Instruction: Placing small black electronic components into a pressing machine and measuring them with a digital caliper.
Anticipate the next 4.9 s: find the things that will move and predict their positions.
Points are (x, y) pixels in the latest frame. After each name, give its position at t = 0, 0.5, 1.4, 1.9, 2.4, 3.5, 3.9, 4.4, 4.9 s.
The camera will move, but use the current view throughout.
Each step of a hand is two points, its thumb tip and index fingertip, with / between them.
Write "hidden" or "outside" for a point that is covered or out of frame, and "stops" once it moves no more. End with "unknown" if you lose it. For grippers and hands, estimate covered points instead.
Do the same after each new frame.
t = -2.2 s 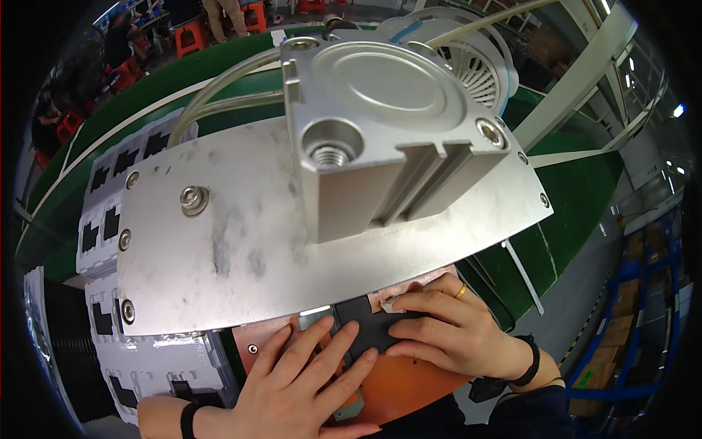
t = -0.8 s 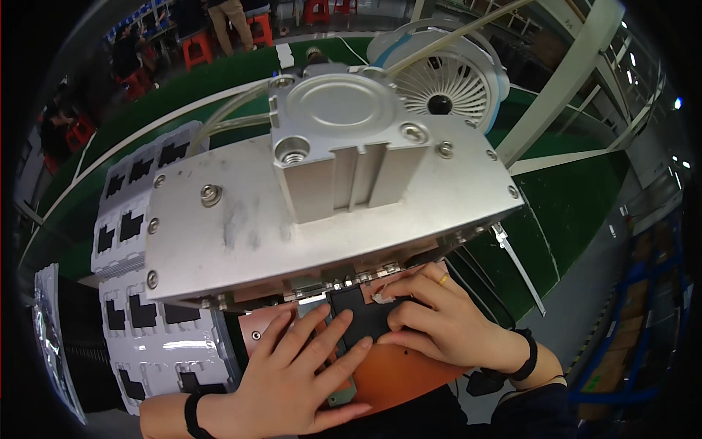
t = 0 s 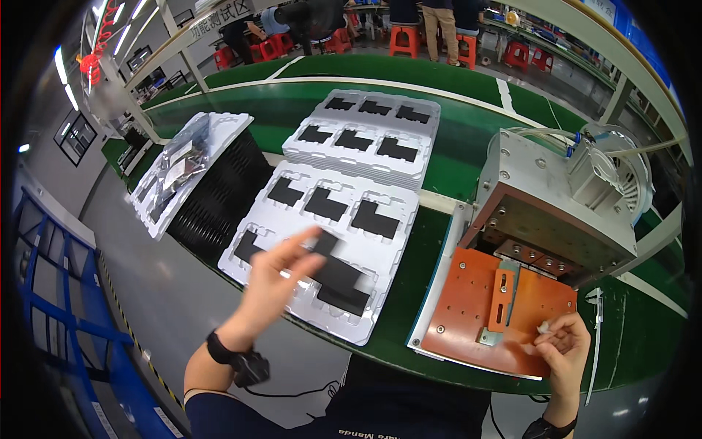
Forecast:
black L-shaped component: (332, 263) (290, 274) (286, 266) stops
black L-shaped component: (342, 296) (342, 296) (352, 302) (452, 336) (546, 322) (516, 324) stops
black L-shaped component: (248, 247) (248, 247) (248, 247) (248, 247) (261, 253) (321, 238) stops
small white wipe: (544, 327) (540, 336) (543, 334) hidden hidden (529, 295) (529, 300) (521, 308) (535, 296)
left hand: (320, 262)/(319, 229) (289, 278)/(279, 260) (365, 294)/(347, 287) (436, 344)/(425, 317) (277, 242)/(267, 241) (475, 392)/(504, 339) (466, 399)/(489, 346) (471, 397)/(496, 343) (470, 396)/(496, 342)
right hand: (540, 346)/(555, 329) (534, 344)/(545, 338) (536, 340)/(545, 332) (444, 354)/(448, 322) (556, 342)/(563, 316) (515, 318)/(515, 300) (518, 330)/(518, 302) (520, 332)/(524, 319) (526, 322)/(526, 302)

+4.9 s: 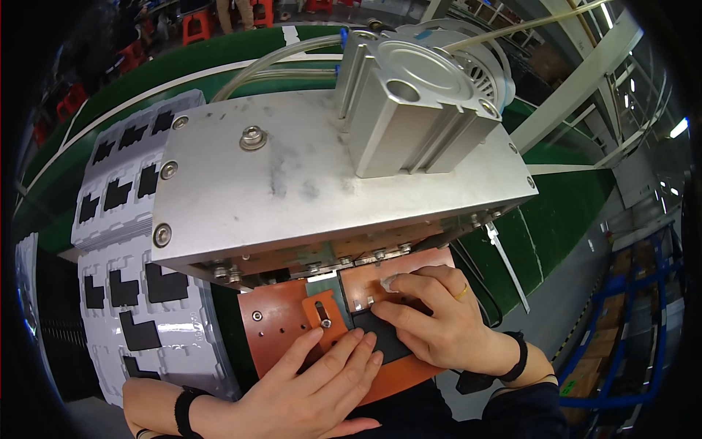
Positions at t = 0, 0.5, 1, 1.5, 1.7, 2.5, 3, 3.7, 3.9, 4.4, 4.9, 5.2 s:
black L-shaped component: (380, 335) (383, 339) (370, 314) (368, 304) (377, 311) (365, 337) (382, 304) (98, 384) (102, 374) (109, 384) (106, 375) (110, 378)
small white wipe: (389, 283) (375, 281) (389, 292) (387, 281) (393, 290) (400, 287) (405, 285) (445, 313) (441, 321) (437, 334) (452, 315) (426, 324)
left hand: (377, 423)/(368, 361) (374, 428)/(369, 364) (369, 431)/(362, 351) (366, 415)/(360, 342) (369, 411)/(369, 340) (363, 408)/(370, 334) (354, 391)/(364, 338) (85, 369)/(75, 349) (87, 371)/(81, 358) (96, 387)/(88, 372) (119, 362)/(93, 346) (117, 382)/(92, 357)
right hand: (395, 316)/(379, 301) (389, 321)/(362, 305) (397, 342)/(394, 315) (391, 329)/(396, 306) (392, 331)/(402, 313) (392, 333)/(409, 317) (400, 326)/(418, 312) (440, 324)/(453, 307) (439, 330)/(453, 313) (434, 345)/(450, 332) (450, 315)/(462, 307) (420, 333)/(430, 325)

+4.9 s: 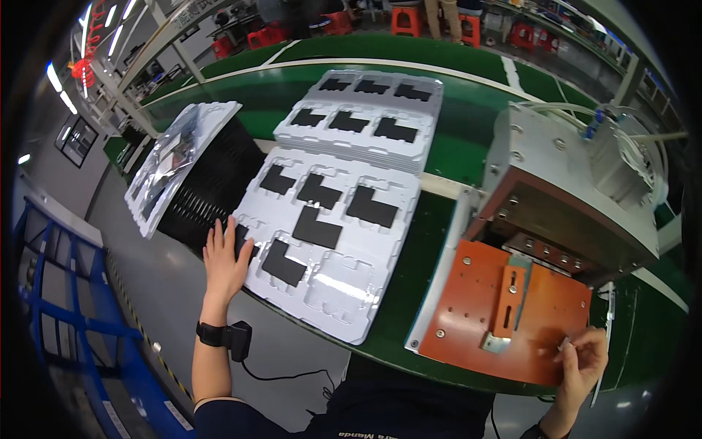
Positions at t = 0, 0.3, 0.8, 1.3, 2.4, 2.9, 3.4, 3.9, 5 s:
black L-shaped component: (316, 229) (316, 229) (316, 229) (316, 229) (399, 275) (534, 325) (524, 324) stops
small white wipe: (565, 345) (550, 338) (547, 355) (555, 361) (560, 340) (549, 314) (539, 296) (542, 290) (549, 281)
left hand: (247, 245)/(228, 219) (227, 258)/(219, 226) (220, 257)/(214, 219) (313, 261)/(323, 219) (374, 301)/(429, 260) (499, 357)/(527, 327) (473, 394)/(511, 342) unknown
right hand: (565, 343)/(574, 342) (543, 343)/(552, 340) (537, 363)/(549, 357) (548, 366)/(561, 364) (553, 348)/(565, 341) (526, 358)/(546, 328) (525, 317)/(524, 297) (529, 318)/(528, 296) (537, 317)/(537, 296)

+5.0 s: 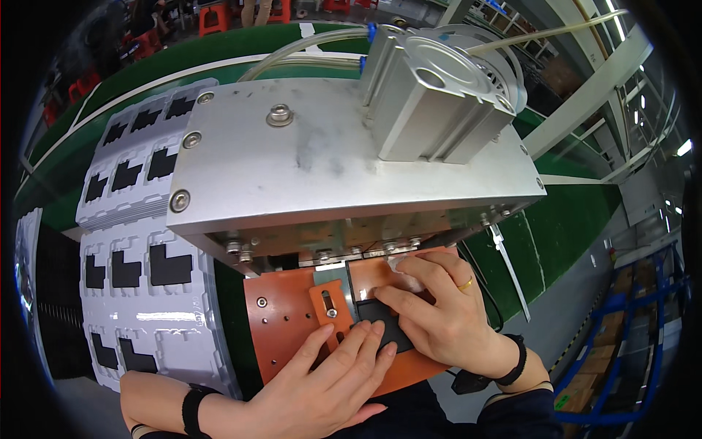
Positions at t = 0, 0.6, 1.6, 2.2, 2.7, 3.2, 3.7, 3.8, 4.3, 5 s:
black L-shaped component: (383, 325) (382, 325) (372, 297) (376, 321) (375, 324) (370, 292) (370, 404) outside (336, 333) (338, 347)
digital caliper: (505, 259) (505, 259) (505, 259) (505, 259) (505, 259) (505, 259) (505, 259) (505, 259) (485, 231) (506, 261)
small white wipe: (395, 264) (385, 264) (391, 279) (390, 278) (389, 277) (388, 275) (406, 383) hidden hidden hidden
left hand: (378, 409)/(383, 351) (375, 411)/(379, 354) (374, 401)/(367, 330) (362, 404)/(373, 330) (369, 401)/(376, 326) (366, 391)/(367, 327) (340, 378)/(349, 360) (364, 413)/(366, 421) (354, 362)/(351, 334) (361, 363)/(356, 352)
right hand: (400, 307)/(385, 292) (394, 309)/(372, 288) (393, 327)/(395, 305) (393, 334)/(403, 314) (394, 332)/(405, 315) (392, 320)/(404, 304) (415, 392)/(422, 389) (400, 438)/(405, 438) (495, 259)/(501, 240) (511, 295)/(526, 272)

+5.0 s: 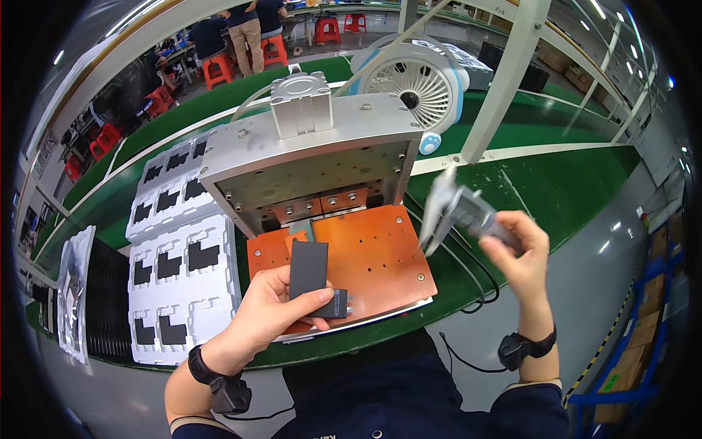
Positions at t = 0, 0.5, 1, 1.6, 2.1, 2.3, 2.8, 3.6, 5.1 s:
black L-shaped component: (314, 282) (315, 283) (316, 282) (315, 282) (315, 280) (315, 281) (313, 281) (165, 327) (207, 327)
digital caliper: (469, 215) (407, 259) (405, 260) (403, 261) (399, 271) (399, 271) (402, 270) (515, 187) (496, 223)
left hand: (329, 293)/(330, 290) (331, 294)/(333, 290) (331, 292)/(333, 289) (329, 293)/(331, 290) (326, 291)/(331, 287) (327, 291)/(332, 284) (330, 289)/(332, 286) (193, 325)/(195, 304) (110, 323)/(121, 323)
right hand: (479, 243)/(491, 221) (421, 275)/(439, 253) (419, 276)/(437, 254) (418, 274)/(438, 253) (416, 285)/(432, 262) (415, 286)/(434, 262) (416, 284)/(435, 262) (524, 206)/(527, 202) (394, 289)/(397, 274)

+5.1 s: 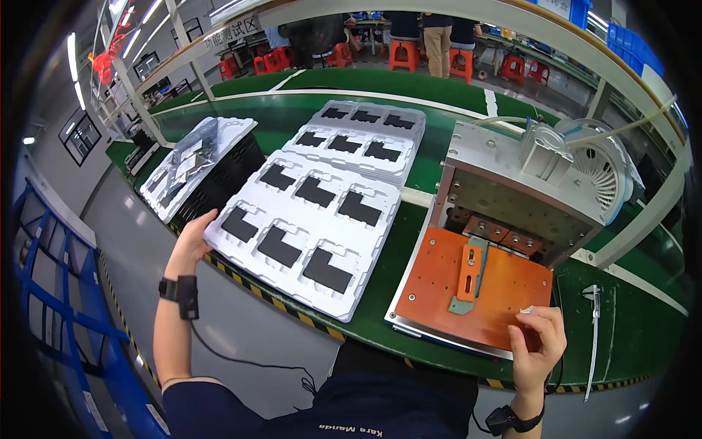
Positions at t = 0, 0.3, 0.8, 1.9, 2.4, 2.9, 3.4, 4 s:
black L-shaped component: (278, 248) (276, 247) (281, 196) (345, 145) stops
black L-shaped component: (238, 225) (239, 227) (241, 179) (307, 139) stops
black L-shaped component: (326, 271) (326, 267) (337, 220) (379, 150) stops
black L-shaped component: hidden hidden hidden (279, 192) (293, 196) (350, 230) (465, 295) (490, 306)
white plastic tray: (299, 223) (301, 225) (312, 176) (354, 131) stops
small white wipe: (525, 312) (517, 316) (515, 315) hidden hidden (513, 293) stops
left hand: (214, 209)/(223, 215) (235, 249)/(240, 246) (242, 206)/(245, 203) (356, 170)/(352, 154) (304, 181)/(298, 183) (338, 177)/(315, 182) (389, 181)/(391, 185) (377, 206)/(360, 208)
right hand: (506, 332)/(518, 321) (504, 333)/(514, 323) (505, 330)/(514, 323) (503, 333)/(511, 325) (506, 331)/(514, 325) (509, 312)/(519, 273) (486, 309)/(490, 289) (489, 328)/(505, 297)

